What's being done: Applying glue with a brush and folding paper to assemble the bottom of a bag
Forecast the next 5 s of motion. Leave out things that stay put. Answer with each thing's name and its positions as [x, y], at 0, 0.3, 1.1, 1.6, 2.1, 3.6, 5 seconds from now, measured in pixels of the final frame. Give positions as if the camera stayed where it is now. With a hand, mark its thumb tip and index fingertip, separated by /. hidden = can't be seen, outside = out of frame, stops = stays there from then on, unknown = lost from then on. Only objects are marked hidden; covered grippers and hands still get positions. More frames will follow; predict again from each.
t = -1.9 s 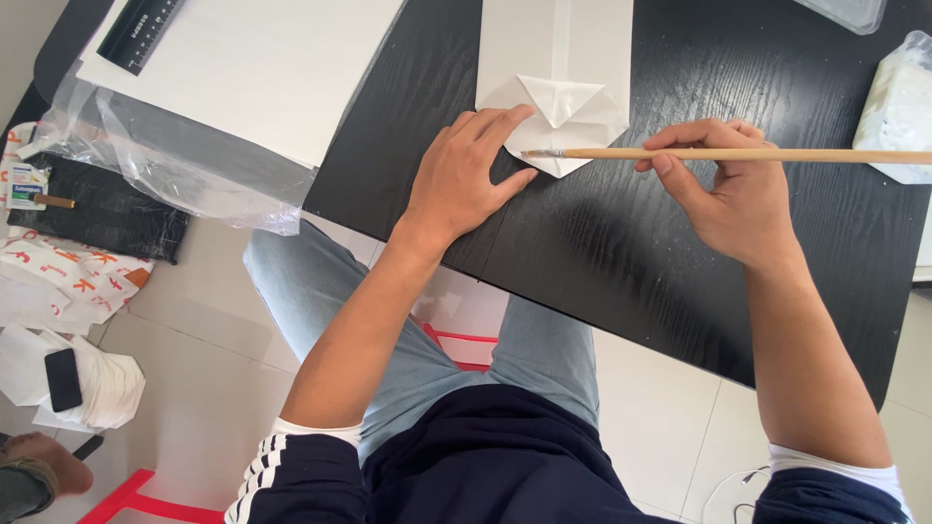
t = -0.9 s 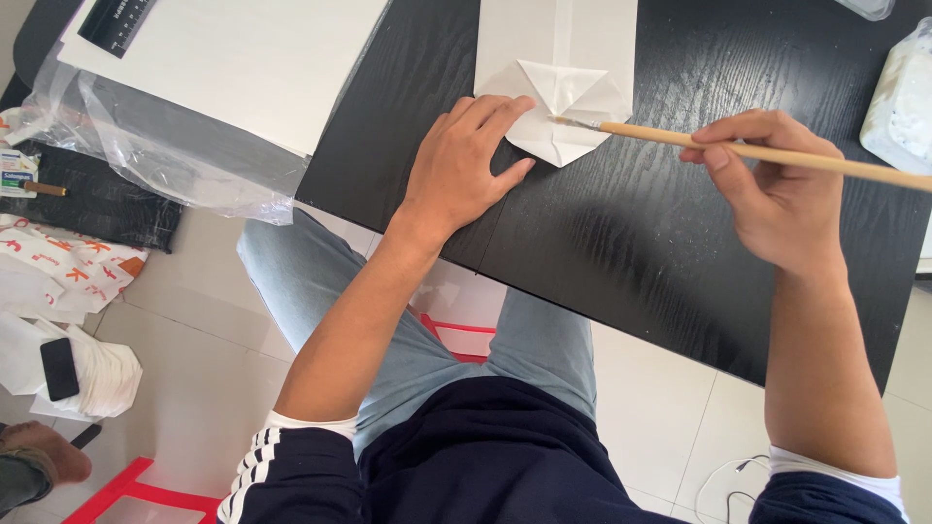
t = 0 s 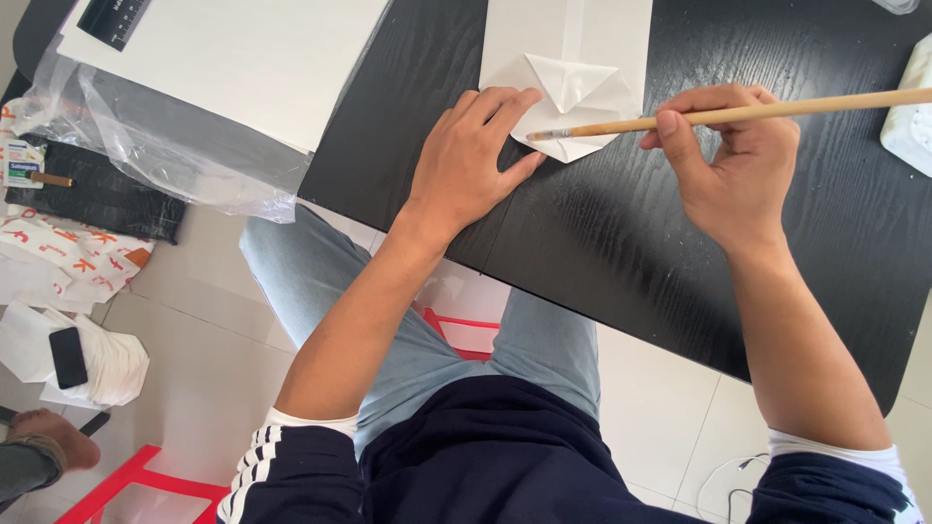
long wooden glue brush: [735, 115] [735, 133] [800, 173] [828, 193] [843, 214] [769, 244] [791, 245]
left hand: [539, 154]/[537, 95] [540, 155]/[537, 96] [542, 159]/[537, 98] [544, 161]/[544, 105] [547, 156]/[547, 104] [561, 157]/[572, 112] [565, 176]/[567, 155]
right hand: [658, 106]/[666, 122] [661, 124]/[666, 131] [765, 161]/[769, 161] [810, 180]/[806, 172] [835, 204]/[834, 187] [741, 225]/[740, 222] [765, 225]/[759, 220]

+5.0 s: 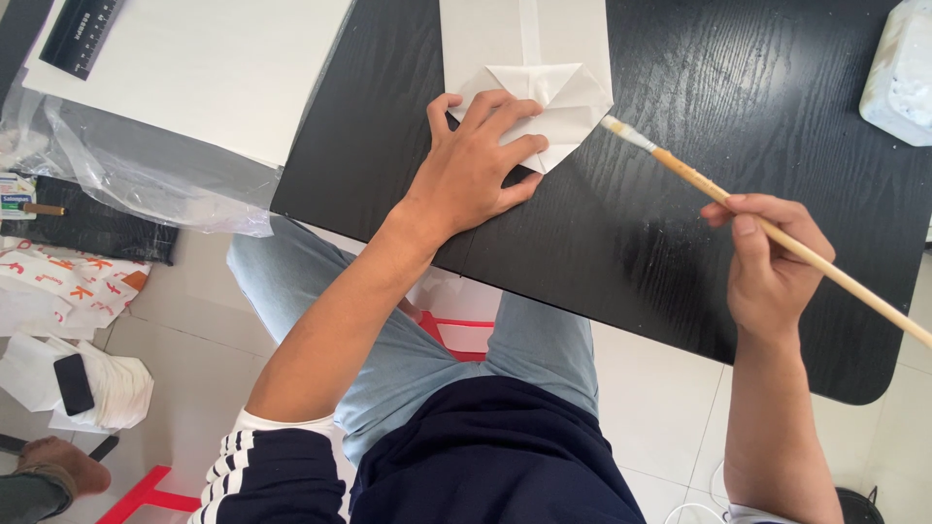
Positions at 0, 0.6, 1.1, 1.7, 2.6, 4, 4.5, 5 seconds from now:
long wooden glue brush: [767, 229] [759, 196] [775, 200] [790, 204] [762, 203] outside outside outside
white paper bag with brown top band: [526, 49] [527, 47] [523, 32] [525, 28] [528, 39] [532, 27] stops
left hand: [537, 174]/[536, 153] [530, 178]/[534, 157] [529, 174]/[535, 158] [534, 170]/[534, 151] [528, 169]/[533, 160] [544, 149]/[536, 163] [530, 160]/[539, 154] [522, 164]/[548, 132]
right hand: [740, 210]/[734, 205] [730, 184]/[741, 185] [719, 183]/[733, 181] [729, 186]/[742, 184] [711, 191]/[724, 189] outside unknown

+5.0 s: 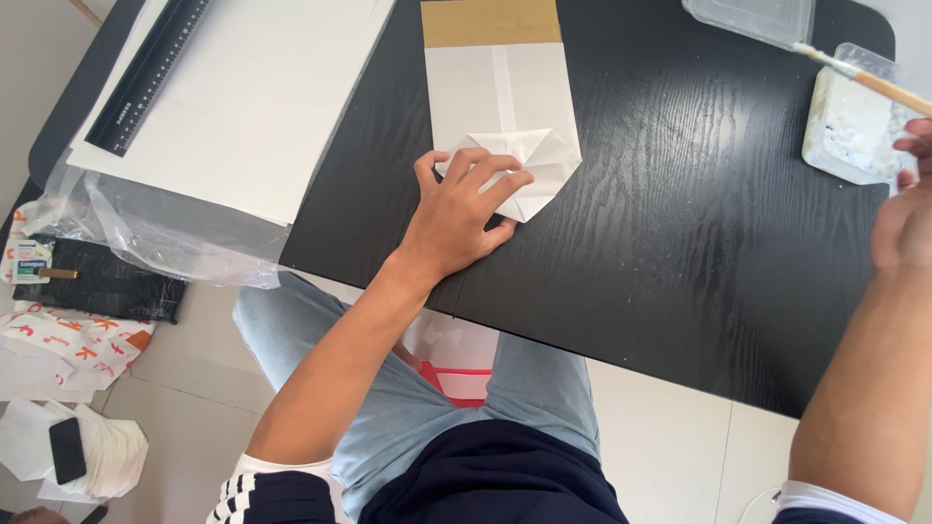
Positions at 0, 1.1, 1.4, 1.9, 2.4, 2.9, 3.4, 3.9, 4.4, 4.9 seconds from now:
long wooden glue brush: [888, 89] [716, 219] [718, 207] [676, 199] [685, 210] [705, 217] [681, 179] stops
white paper bag with brown top band: [501, 100] [500, 110] [500, 112] stops
left hand: [505, 209]/[524, 181] [509, 208]/[520, 179] [502, 208]/[511, 173] [499, 204]/[499, 166] [500, 207]/[502, 169] [516, 210]/[525, 173] [507, 208]/[511, 165] stops
right hand: outside/[911, 132] [684, 214]/[682, 211] [698, 202]/[698, 198] [635, 198]/[634, 193] [665, 210]/[666, 204] [698, 208]/[702, 211] [654, 165]/[653, 180] [645, 169]/[643, 184] [660, 168]/[655, 181] [646, 171]/[639, 184]

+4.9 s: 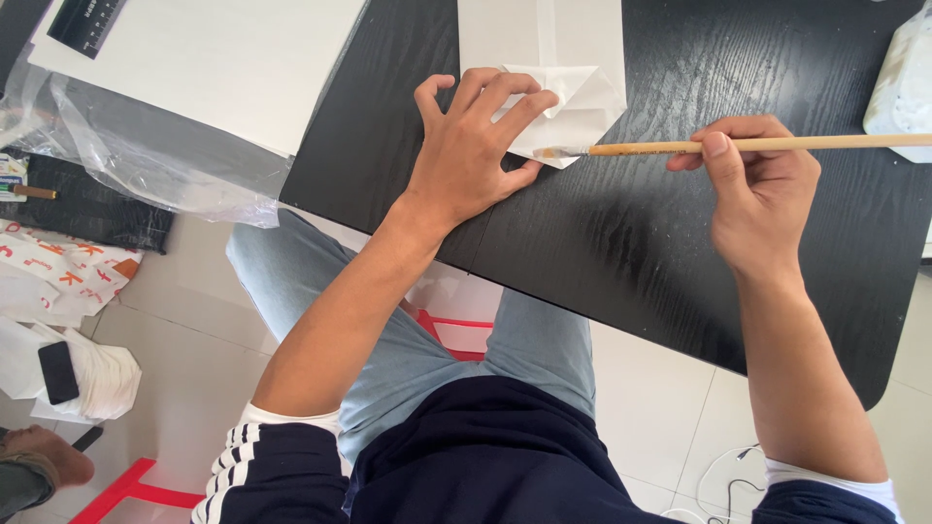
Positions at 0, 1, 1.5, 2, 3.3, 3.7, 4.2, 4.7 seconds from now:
long wooden glue brush: [743, 146] [749, 127] [800, 160] outside [872, 137] [785, 200] [776, 208] [771, 225]
white paper bag with brown top band: [542, 48] [541, 48] [544, 37] [549, 28] [550, 32] [547, 38] [546, 42] [546, 46]
left hand: [537, 152]/[546, 105] [535, 154]/[546, 102] [533, 158]/[550, 107] [535, 156]/[553, 109] [536, 156]/[553, 112] [551, 165]/[554, 141] [549, 173]/[547, 155] [548, 170]/[545, 156]
right hand: [711, 127]/[698, 142] [751, 109]/[736, 125] [826, 150]/[805, 153] outside outside/[902, 150] [757, 185]/[746, 181] [728, 186]/[724, 187] [710, 200]/[710, 200]

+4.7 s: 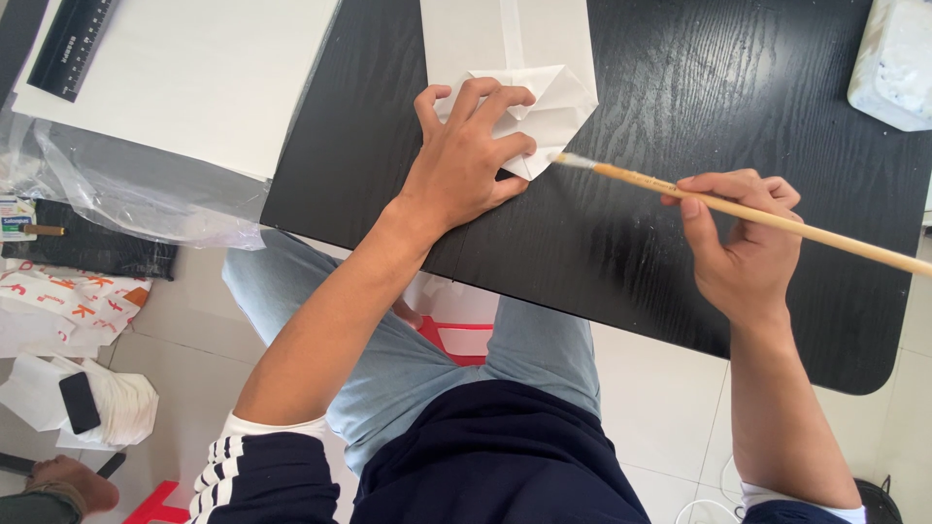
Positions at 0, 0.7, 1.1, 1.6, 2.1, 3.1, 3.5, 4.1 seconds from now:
long wooden glue brush: [747, 213] [746, 195] [748, 134] [729, 102] [722, 86] [744, 110] [748, 183] [738, 197]
left hand: [523, 173]/[518, 160] [523, 176]/[518, 161] [523, 176]/[517, 162] [526, 174]/[517, 163] [527, 171]/[517, 161] [532, 180]/[514, 164] [541, 189]/[527, 157] [540, 191]/[532, 154]
right hand: [684, 191]/[684, 192] [693, 178]/[692, 181] [700, 121]/[704, 129] [708, 89]/[693, 109] [691, 83]/[677, 105] [728, 92]/[723, 113] [662, 151]/[671, 168] [644, 166]/[650, 179]

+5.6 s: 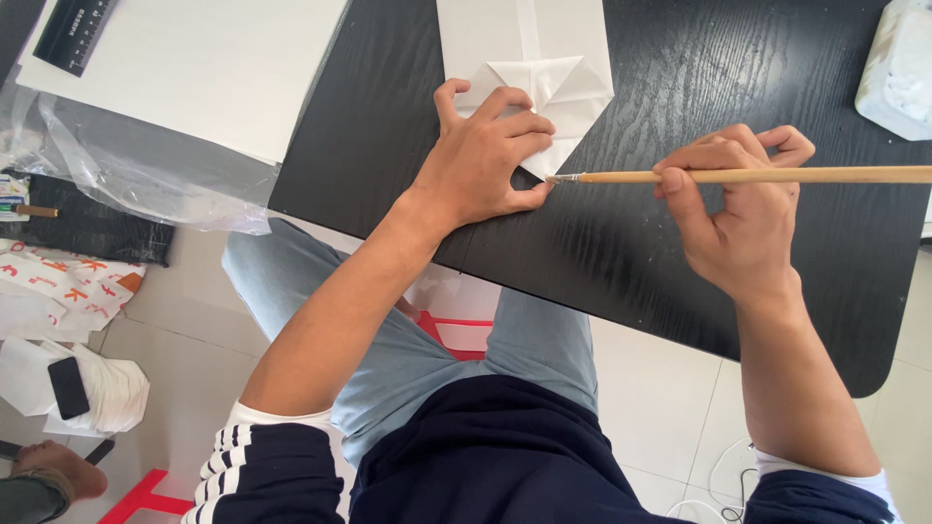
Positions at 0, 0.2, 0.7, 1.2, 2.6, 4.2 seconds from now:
long wooden glue brush: [747, 175] [748, 162] [831, 128] [896, 125] [730, 128] outside
white paper bag with brown top band: [524, 47] [525, 46] [525, 24] [525, 17] [521, 43] [529, 23]
left hand: [551, 181]/[543, 147] [552, 182]/[545, 147] [544, 180]/[544, 145] [508, 147]/[511, 115] [459, 140]/[484, 147] [461, 143]/[486, 146]
right hand: [666, 161]/[665, 182] [693, 151]/[687, 170] [811, 103]/[800, 116] [855, 107]/[866, 104] [622, 141]/[626, 140] outside

